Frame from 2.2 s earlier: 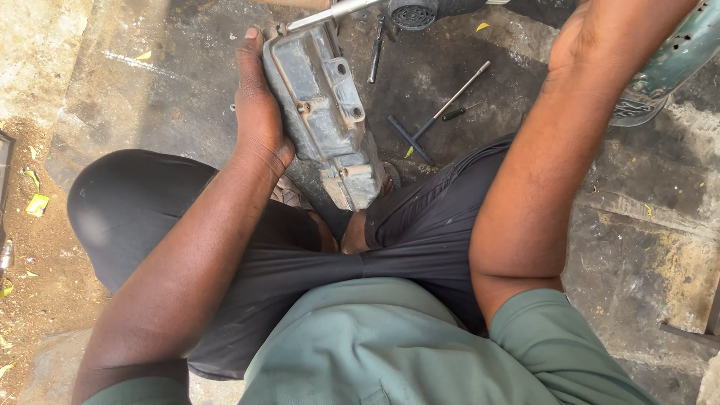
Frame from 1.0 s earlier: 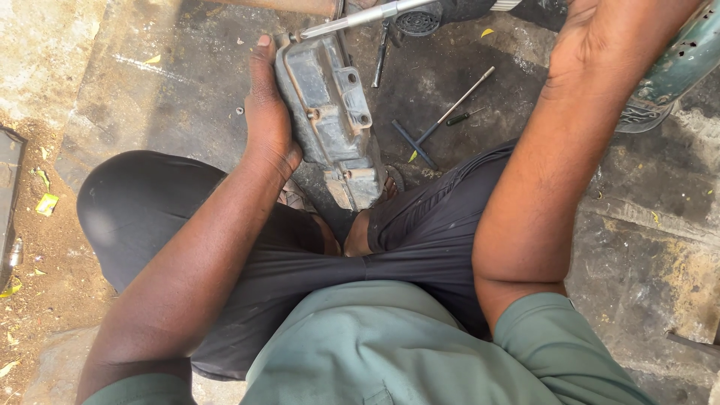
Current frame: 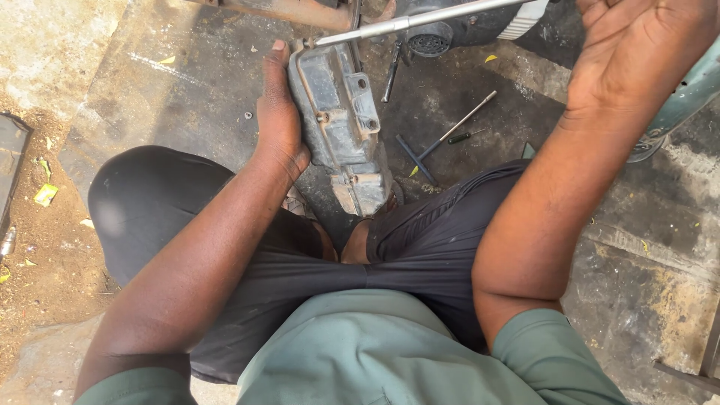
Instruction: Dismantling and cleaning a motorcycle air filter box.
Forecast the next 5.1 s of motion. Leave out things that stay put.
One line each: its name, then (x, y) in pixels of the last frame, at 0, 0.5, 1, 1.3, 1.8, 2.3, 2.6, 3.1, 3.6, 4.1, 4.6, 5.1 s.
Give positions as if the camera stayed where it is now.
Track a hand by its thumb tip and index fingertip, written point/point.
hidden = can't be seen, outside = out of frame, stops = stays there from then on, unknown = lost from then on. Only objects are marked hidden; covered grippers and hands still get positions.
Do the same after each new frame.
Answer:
teal T-handle socket wrench: (450, 12) (453, 42) (325, 92) (359, 120) (329, 143) stops
grey air filter box cover: (312, 124) (234, 87) (235, 90) (235, 92) (251, 96) (258, 101) (235, 77) (235, 80) (237, 79) (213, 58) (167, 51) (164, 52)
grey air filter box base with mounting bracket: (353, 117) (277, 76) (278, 84) (278, 90) (291, 94) (293, 96) (265, 54) (249, 40) (250, 35) (258, 46) (206, 30) (203, 31)
handful of small screws: hidden hidden hidden hidden hidden (328, 28) hidden hidden hidden (302, 30) hidden hidden
left hand: (273, 51)/(317, 62) (154, 11)/(210, 7) unknown
right hand: outside outside/(592, 26) (336, 116)/(332, 98) (355, 129)/(360, 117) (327, 3)/(324, 3) (324, 29)/(335, 21) (283, 51)/(284, 52) (265, 69)/(273, 66) (259, 67)/(265, 66) (308, 36)/(310, 38) (267, 91)/(275, 85) (273, 92)/(271, 81)

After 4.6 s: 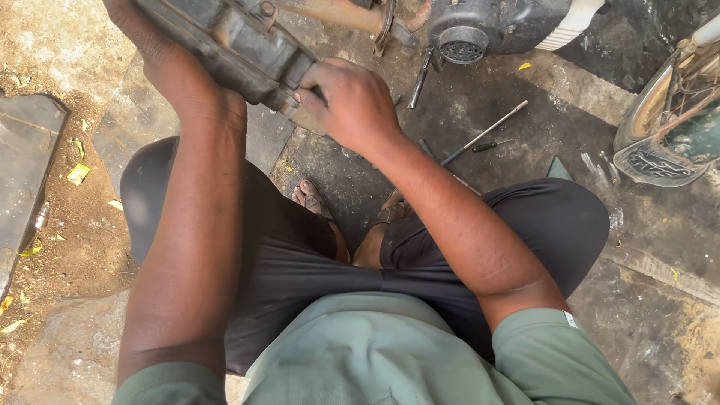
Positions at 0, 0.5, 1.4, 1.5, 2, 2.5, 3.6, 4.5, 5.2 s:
grey air filter box cover: (208, 51) (205, 52) (209, 50) (210, 52) (207, 51) (204, 52) (213, 48) (354, 93) (336, 72)
grey air filter box base with mounting bracket: (248, 32) (245, 33) (248, 31) (250, 34) (246, 32) (244, 32) (255, 25) (398, 101) (382, 76)
handful of small screws: hidden hidden hidden hidden (310, 86) (310, 83) (387, 38) hidden hidden
left hand: (108, 9)/outside (106, 15)/outside (109, 8)/outside (110, 10)/outside (106, 6)/outside (102, 6)/outside (92, 8)/outside (369, 101)/(379, 83) (361, 125)/(336, 31)
right hand: (303, 96)/(311, 91) (309, 98)/(308, 87) (305, 92)/(310, 84) (305, 93)/(309, 85) (307, 95)/(310, 82) (309, 93)/(311, 79) (402, 11)/(391, 16) outside (430, 2)/outside

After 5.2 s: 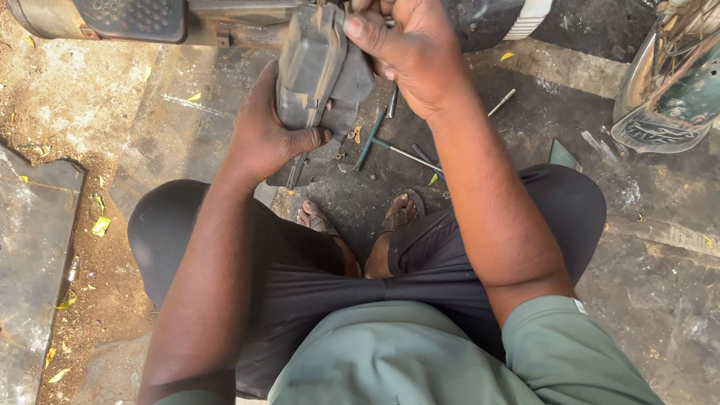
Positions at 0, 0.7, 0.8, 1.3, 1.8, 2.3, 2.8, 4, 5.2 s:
grey air filter box cover: (299, 96) (297, 87) (289, 88) (295, 85) (289, 84) (293, 86) (288, 84) (291, 82) (289, 76)
left hand: (331, 140)/(294, 59) (332, 133)/(291, 57) (328, 130)/(290, 58) (325, 129)/(289, 61) (319, 131)/(282, 62) (318, 130)/(271, 56) (321, 130)/(279, 60) (320, 130)/(282, 66) (322, 130)/(287, 61)
right hand: (354, 20)/(357, 18) (359, 12)/(357, 14) (358, 17)/(357, 8) (351, 9)/(346, 17) (343, 26)/(344, 10) (346, 10)/(343, 20) (342, 26)/(346, 14) (344, 14)/(338, 17) (352, 23)/(347, 10)

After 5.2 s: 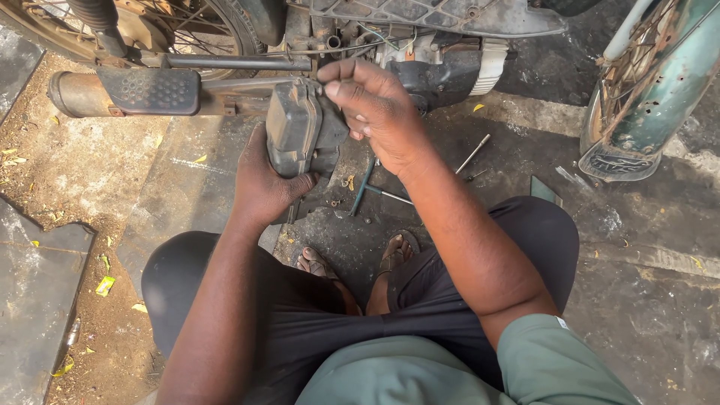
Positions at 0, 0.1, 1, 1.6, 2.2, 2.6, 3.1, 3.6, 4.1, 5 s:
grey air filter box cover: (287, 137) (289, 138) (288, 138) (285, 140) (301, 155) (264, 133) (262, 133) (265, 132) (265, 134) (230, 136)
grey air filter box base with mounting bracket: (326, 141) (332, 141) (331, 140) (325, 143) (337, 154) (300, 133) (296, 114) (297, 121) (299, 132) (270, 127)
handful of small screws: hidden hidden hidden hidden hidden (350, 106) (323, 126) hidden hidden (321, 127)
left hand: (316, 180)/(285, 126) (315, 180)/(286, 125) (316, 178)/(284, 127) (315, 180)/(286, 126) (325, 189)/(307, 136) (298, 154)/(270, 123) (301, 152)/(262, 126) (304, 150)/(246, 126) (302, 149)/(246, 126) (265, 125)/(239, 123)
right hand: (334, 94)/(330, 85) (334, 85)/(329, 92) (332, 96)/(326, 82) (326, 99)/(323, 88) (346, 83)/(349, 90) (348, 82)/(338, 91) (295, 132)/(296, 126) (301, 128)/(306, 124) (300, 115)/(300, 120) (327, 111)/(316, 105)

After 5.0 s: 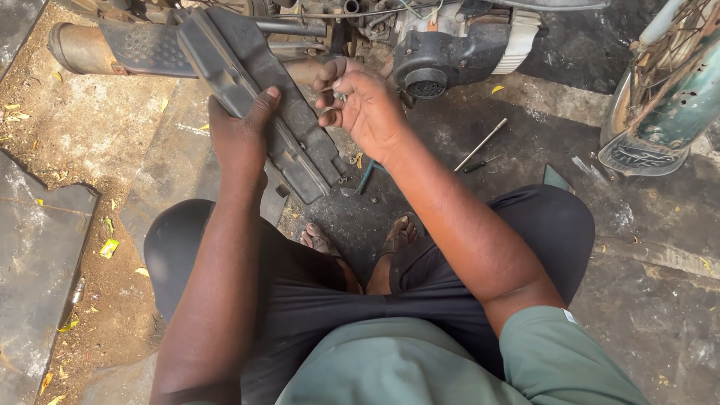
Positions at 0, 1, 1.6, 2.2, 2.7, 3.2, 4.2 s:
grey air filter box cover: (238, 104) (213, 106) (212, 102) (208, 102) (211, 103) (246, 153) (200, 109)
grey air filter box base with mounting bracket: (281, 96) (244, 82) (245, 79) (249, 85) (249, 89) (260, 119) (221, 78)
handful of small screws: (336, 99) (303, 133) (308, 134) (307, 134) (310, 132) hidden hidden
left hand: (276, 93)/(248, 89) (247, 91)/(221, 99) (244, 91)/(216, 93) (245, 93)/(215, 92) (243, 92)/(214, 88) (235, 108)/(240, 107) (233, 95)/(212, 82)
right hand: (344, 81)/(332, 74) (298, 144)/(300, 138) (294, 144)/(295, 139) (287, 142)/(292, 139) (291, 145)/(292, 141) (284, 162)/(283, 150) (283, 148)/(291, 140)

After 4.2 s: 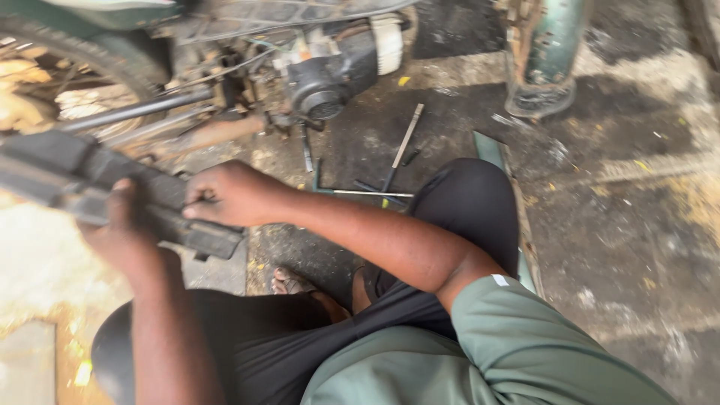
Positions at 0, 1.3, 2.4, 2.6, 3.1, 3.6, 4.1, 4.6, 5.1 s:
grey air filter box cover: (96, 210) (112, 204) (182, 227) (187, 225) (192, 216) (151, 235) (160, 231) (156, 231) (154, 233)
grey air filter box base with mounting bracket: (107, 174) (136, 175) (203, 203) (208, 200) (217, 203) (218, 180) (223, 180) (188, 193) (188, 193)
dark grey foam filter: hidden hidden hidden hidden hidden (226, 171) (223, 176) (189, 164) (192, 152)
handful of small screws: hidden (220, 190) (312, 209) (294, 208) (264, 234) stops
left hand: (124, 186)/(101, 181) (136, 181)/(106, 183) (109, 201)/(115, 202) (117, 199)/(125, 204) (126, 184)/(131, 183) (57, 213)/(111, 174) (69, 221)/(115, 173) (61, 218)/(110, 172) (61, 220)/(107, 171)
right hand: (191, 217)/(198, 206) (207, 212)/(209, 205) (302, 201)/(303, 205) (299, 197)/(299, 194) (193, 188)/(194, 167) (234, 129)/(203, 142) (230, 159)/(231, 151) (187, 192)/(166, 128) (221, 167)/(184, 133)

